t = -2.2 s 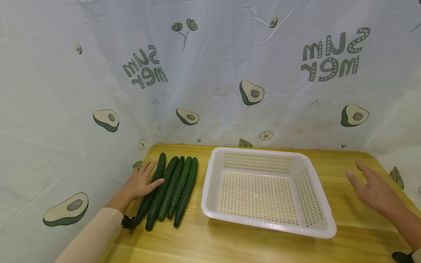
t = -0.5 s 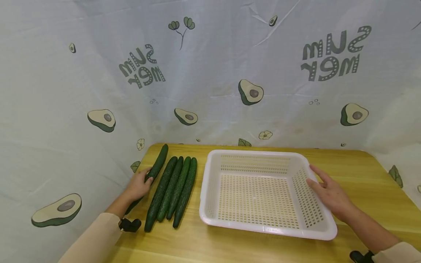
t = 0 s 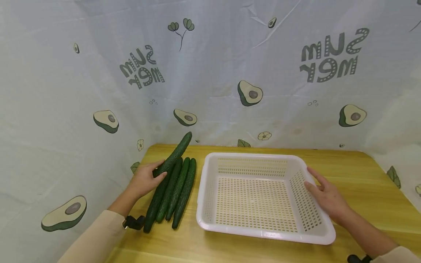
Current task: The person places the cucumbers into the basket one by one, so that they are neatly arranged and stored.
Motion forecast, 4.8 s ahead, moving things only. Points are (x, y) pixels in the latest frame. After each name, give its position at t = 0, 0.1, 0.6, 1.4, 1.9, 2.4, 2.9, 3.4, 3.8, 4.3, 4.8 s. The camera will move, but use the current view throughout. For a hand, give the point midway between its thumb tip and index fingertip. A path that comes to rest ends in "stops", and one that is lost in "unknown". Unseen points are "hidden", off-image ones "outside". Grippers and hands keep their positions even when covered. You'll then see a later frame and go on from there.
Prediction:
green cucumber with a thin stem: (166, 165) (171, 164) (192, 168) (229, 167) (246, 168) (252, 170) (249, 174) stops
left hand: (172, 168) (177, 168) (199, 170) (231, 169) (251, 170) (258, 173) (256, 175) (256, 173) (250, 167) (210, 162) (171, 188)

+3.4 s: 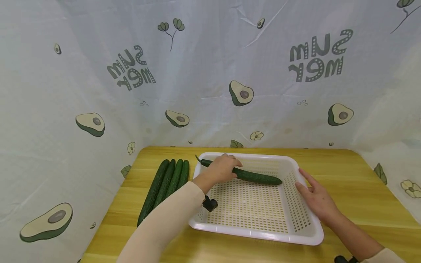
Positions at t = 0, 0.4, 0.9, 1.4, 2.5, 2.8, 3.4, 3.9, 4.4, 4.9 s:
thick dark green cucumber: (153, 192) (153, 192) (153, 192) (153, 192) (141, 191) (141, 188) (160, 173) (188, 173) (216, 180) (236, 183)
left hand: (248, 173) (242, 167) (202, 162) (163, 191) (148, 198) (149, 194) (164, 185) (183, 186) (206, 186) (230, 183)

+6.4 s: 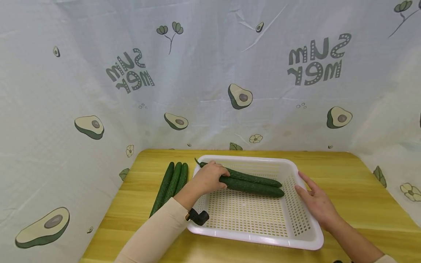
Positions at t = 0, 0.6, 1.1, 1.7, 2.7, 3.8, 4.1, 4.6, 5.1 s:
slender green cucumber: (162, 192) (162, 192) (162, 192) (162, 192) (157, 195) (150, 178) (152, 174) (169, 170) (205, 193)
left hand: (236, 183) (218, 173) (179, 174) (172, 197) (165, 198) (156, 185) (157, 184) (170, 185) (198, 203)

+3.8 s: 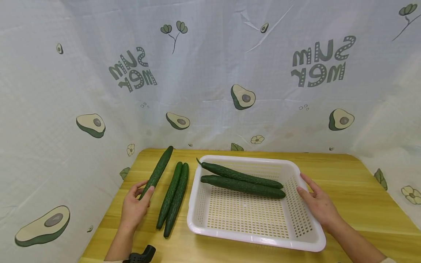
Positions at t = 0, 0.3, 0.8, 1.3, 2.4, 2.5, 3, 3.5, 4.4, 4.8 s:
slender green cucumber: (155, 178) (156, 174) (174, 171) (210, 194) (239, 198) (241, 197) (246, 194) (246, 193) (247, 202) (247, 202)
left hand: (157, 185) (158, 184) (172, 185) (200, 203) (240, 197) (243, 197) (250, 193) (242, 190) (218, 179) (185, 185)

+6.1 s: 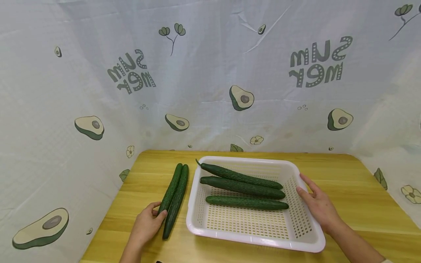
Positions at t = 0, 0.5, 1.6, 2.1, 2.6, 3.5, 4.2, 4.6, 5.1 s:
brighter green cucumber: (169, 195) (169, 194) (169, 186) (181, 173) (223, 191) (252, 211) (249, 210) stops
left hand: (170, 208) (171, 206) (172, 199) (176, 193) (204, 195) (245, 204) (241, 204) (235, 205) (230, 197)

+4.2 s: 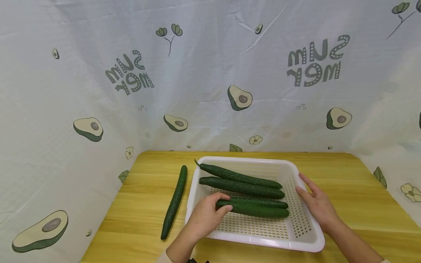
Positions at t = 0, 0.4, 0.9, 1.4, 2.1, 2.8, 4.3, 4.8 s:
long dark green cucumber: (176, 201) (176, 201) (176, 201) (176, 201) (175, 201) (177, 200) (194, 176) (233, 207)
left hand: (240, 204) (234, 205) (229, 197) (198, 190) (177, 210) (179, 214) (185, 200) (218, 216)

